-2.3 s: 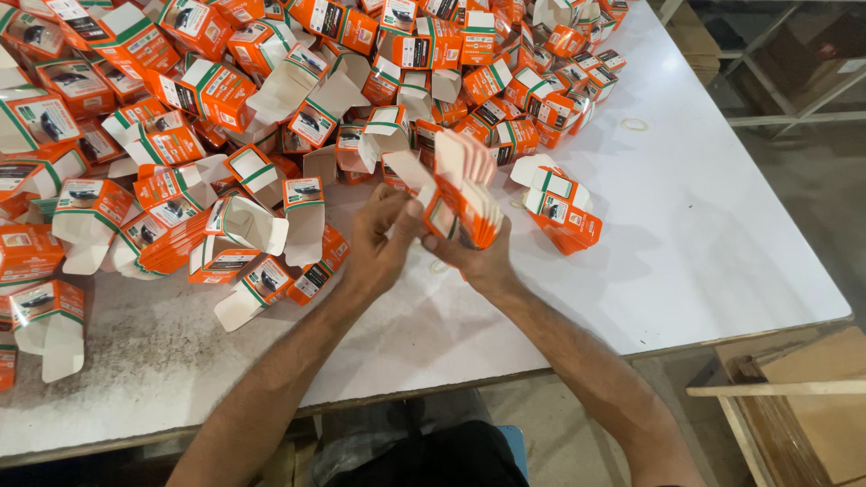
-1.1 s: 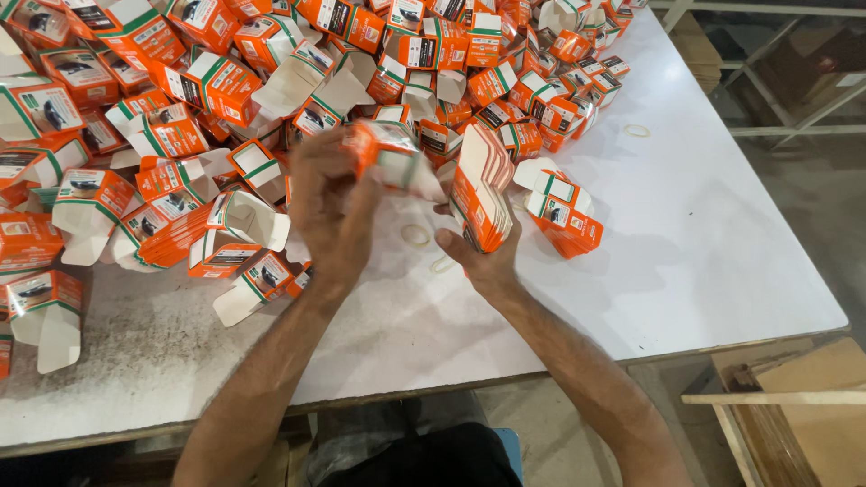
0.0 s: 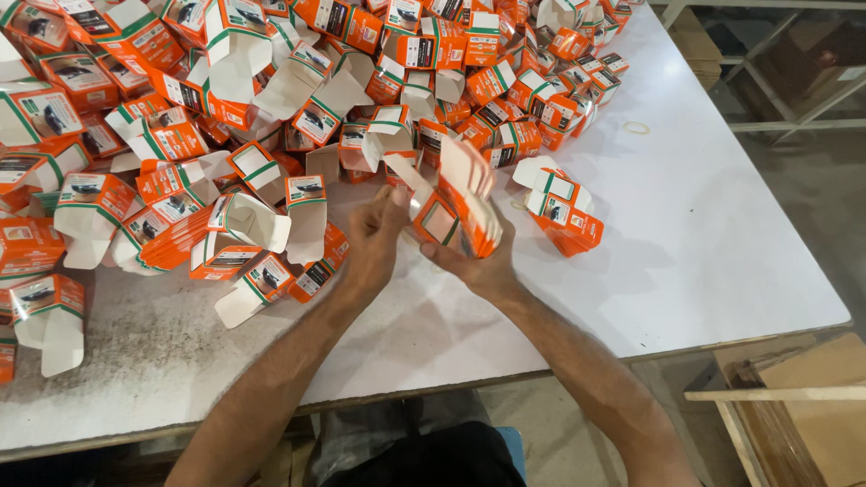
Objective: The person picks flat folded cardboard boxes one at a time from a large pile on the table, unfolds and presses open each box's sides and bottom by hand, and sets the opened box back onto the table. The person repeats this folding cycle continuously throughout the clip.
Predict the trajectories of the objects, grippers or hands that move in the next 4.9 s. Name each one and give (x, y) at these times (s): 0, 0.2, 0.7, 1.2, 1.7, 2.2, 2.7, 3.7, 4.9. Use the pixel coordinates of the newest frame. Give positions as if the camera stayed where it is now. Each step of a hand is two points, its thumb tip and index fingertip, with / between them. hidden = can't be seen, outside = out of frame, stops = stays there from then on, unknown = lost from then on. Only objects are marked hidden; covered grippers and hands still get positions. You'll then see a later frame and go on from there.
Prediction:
stack of flat orange cartons: (470, 196) (470, 199) (475, 190) (475, 191) (468, 225) (484, 197) (478, 195) (471, 214) (475, 198)
small orange and white carton: (426, 207) (429, 213) (444, 233) (296, 47) hidden hidden hidden hidden hidden
small orange and white carton: hidden hidden hidden hidden (443, 201) (435, 195) (443, 231) hidden hidden
small orange and white carton: hidden hidden hidden hidden hidden hidden hidden (435, 192) (424, 218)
left hand: (418, 188)/(424, 213) (414, 206)/(402, 168) (416, 202)/(426, 202) (358, 170)/(330, 134) (421, 205)/(413, 201) (425, 196)/(431, 204) (423, 202)/(425, 190) (434, 211)/(426, 169) (408, 194)/(410, 172)
right hand: (427, 247)/(445, 191) (424, 250)/(442, 191) (454, 226)/(443, 194) (444, 223)/(439, 184) (465, 220)/(429, 201) (435, 234)/(445, 190) (450, 228)/(446, 194) (445, 237)/(434, 196) (435, 239)/(442, 184)

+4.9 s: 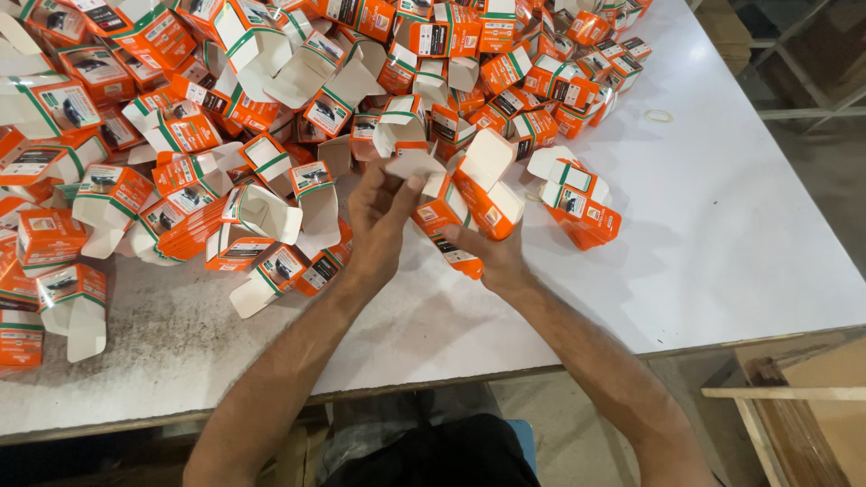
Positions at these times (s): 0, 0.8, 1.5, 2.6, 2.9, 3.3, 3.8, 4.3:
stack of flat orange cartons: (489, 189) (491, 194) (481, 215) (485, 193) (484, 191) (486, 192) (474, 221) (493, 179)
small orange and white carton: (437, 210) (416, 173) hidden hidden hidden hidden hidden hidden
small orange and white carton: hidden hidden (452, 194) (445, 227) (454, 229) (449, 200) (125, 72) (125, 72)
left hand: (420, 185)/(423, 163) (389, 156)/(383, 156) (426, 190)/(416, 186) (428, 185)/(440, 174) (434, 191)/(436, 188) (433, 194)/(423, 194) (439, 225)/(450, 193) (437, 201)/(425, 175)
right hand: (448, 231)/(456, 174) (448, 235)/(467, 175) (485, 211)/(439, 190) (447, 228)/(442, 184) (459, 224)/(448, 181) (438, 231)/(464, 174) (446, 225)/(431, 201) (458, 221)/(466, 173)

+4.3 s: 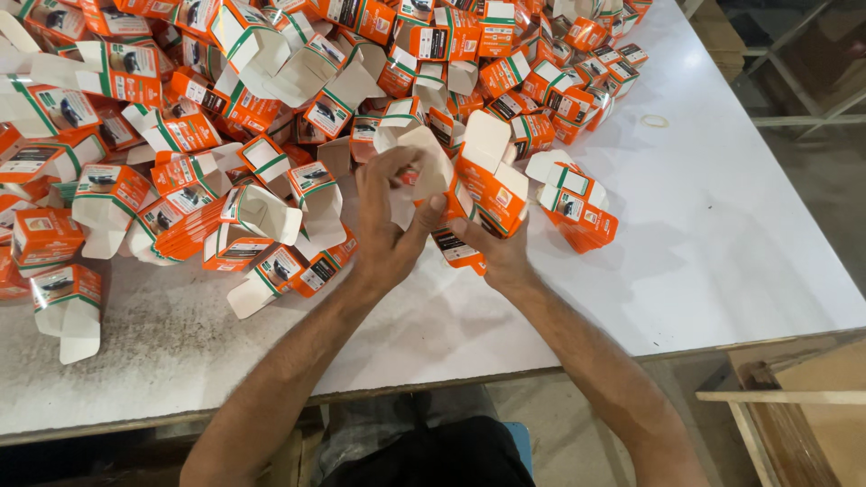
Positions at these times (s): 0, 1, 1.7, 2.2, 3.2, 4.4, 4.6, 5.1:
stack of flat orange cartons: (491, 183) (491, 181) (470, 223) (479, 188) (490, 182) (479, 202) (487, 197) (485, 184)
small orange and white carton: (441, 196) (457, 225) hidden hidden hidden hidden hidden hidden
small orange and white carton: hidden hidden (445, 191) (442, 211) (457, 228) (49, 67) stops
small orange and white carton: hidden hidden hidden hidden hidden (440, 188) (452, 194) (457, 228)
left hand: (435, 203)/(423, 177) (437, 206)/(436, 203) (439, 221)/(444, 189) (438, 207)/(428, 170) (431, 196)/(439, 194) (433, 209)/(439, 176) (439, 200)/(442, 199) (435, 197)/(441, 188)
right hand: (455, 224)/(464, 176) (464, 213)/(465, 180) (441, 233)/(427, 206) (450, 226)/(449, 188) (463, 211)/(460, 181) (447, 228)/(445, 197) (446, 223)/(447, 191) (461, 212)/(456, 185)

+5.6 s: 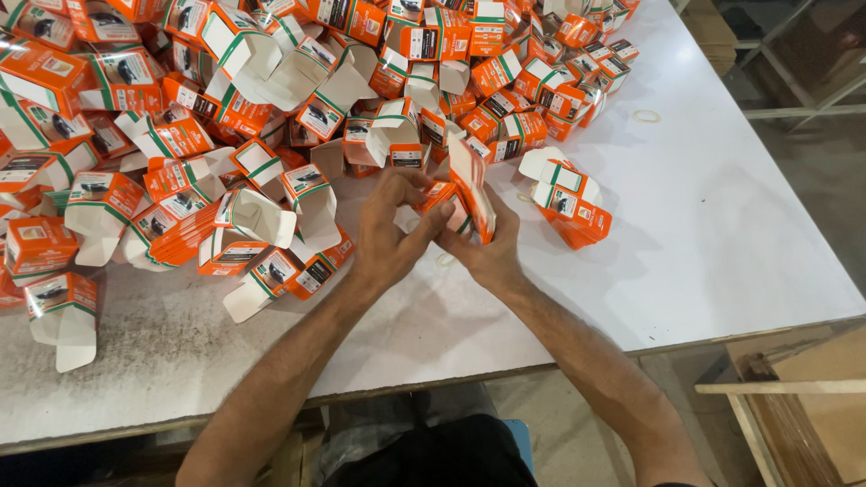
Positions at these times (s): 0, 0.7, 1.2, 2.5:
stack of flat orange cartons: (472, 189) (471, 224) (485, 189) (465, 199)
left hand: (441, 203)/(426, 203) (429, 202)/(418, 195) (435, 192)/(437, 195) (429, 197)/(416, 149)
right hand: (436, 228)/(446, 183) (460, 210)/(434, 197) (443, 222)/(454, 171) (453, 222)/(435, 194)

